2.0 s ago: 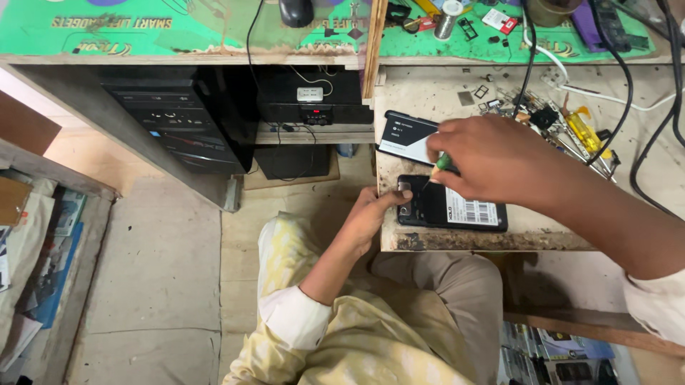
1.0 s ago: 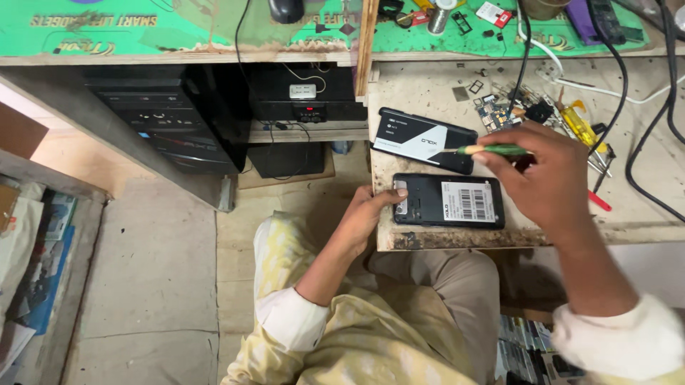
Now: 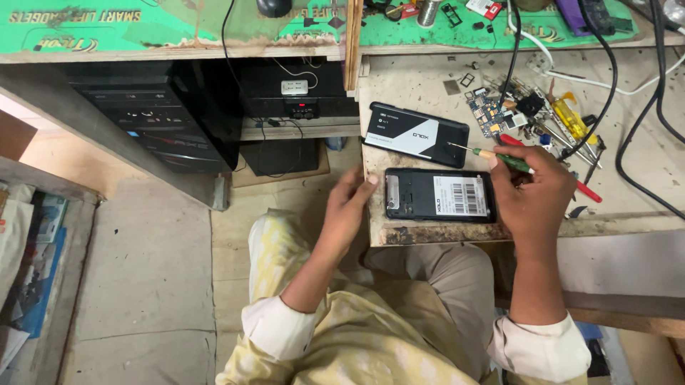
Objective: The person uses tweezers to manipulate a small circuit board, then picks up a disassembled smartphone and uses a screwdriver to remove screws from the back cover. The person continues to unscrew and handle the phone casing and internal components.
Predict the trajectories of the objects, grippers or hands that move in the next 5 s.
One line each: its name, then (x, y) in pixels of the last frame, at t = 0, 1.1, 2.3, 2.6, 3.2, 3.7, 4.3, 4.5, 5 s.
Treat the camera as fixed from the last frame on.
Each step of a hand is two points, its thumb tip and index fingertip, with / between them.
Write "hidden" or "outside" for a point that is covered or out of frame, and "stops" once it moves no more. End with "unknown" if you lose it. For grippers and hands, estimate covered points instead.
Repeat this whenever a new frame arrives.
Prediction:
green-handled screwdriver: (503, 159) (476, 197) (509, 194) (502, 183) (466, 141) (424, 137) (415, 139) (412, 139) (402, 143)
left hand: (376, 179)/(375, 167) (405, 175)/(415, 178) (431, 200)/(435, 203) (429, 199)/(433, 201) (394, 184)/(372, 157) (397, 193)/(403, 189) unknown
right hand: (495, 158)/(500, 150) (477, 198)/(476, 188) (514, 190)/(568, 183) (497, 188)/(554, 160) (459, 146)/(501, 113) (416, 142)/(440, 101) (409, 146)/(426, 106) (408, 147)/(422, 106) (404, 143)/(406, 109)

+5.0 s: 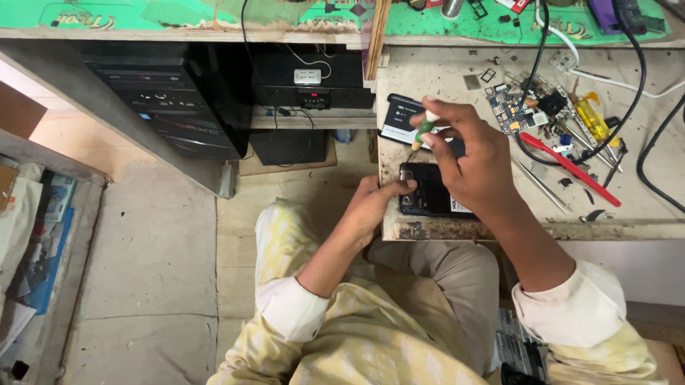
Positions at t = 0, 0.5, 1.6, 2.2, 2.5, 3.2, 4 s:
right hand: (424, 134)/(428, 99) (405, 142)/(418, 101) (413, 139)/(425, 97) (408, 145)/(421, 101) stops

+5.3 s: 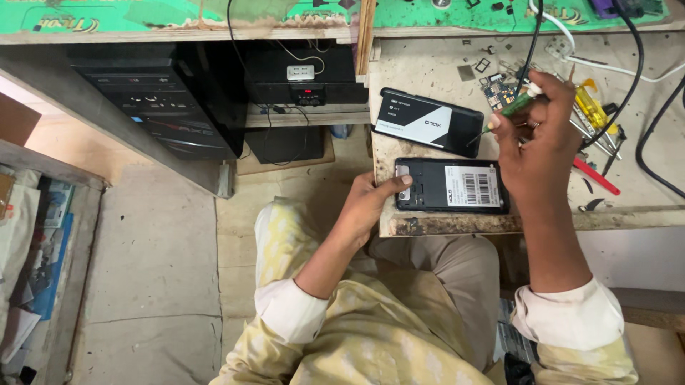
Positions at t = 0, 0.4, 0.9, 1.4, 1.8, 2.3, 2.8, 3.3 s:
green-handled screwdriver: (507, 111) (528, 109) (496, 154) (503, 158) (516, 188) (522, 203) (515, 204) (513, 187)
left hand: (405, 180)/(410, 177) (373, 163)/(354, 145) (430, 184)/(447, 181) (426, 186)/(436, 193) (425, 186)/(434, 194) (427, 189)/(437, 199) (430, 189)/(439, 199) (385, 172)/(369, 148)
right hand: (495, 114)/(535, 84) (518, 111)/(573, 79) (503, 150)/(532, 115) (507, 156)/(550, 124) (505, 188)/(589, 173) (506, 204)/(594, 201) (503, 209)/(585, 199) (506, 189)/(584, 174)

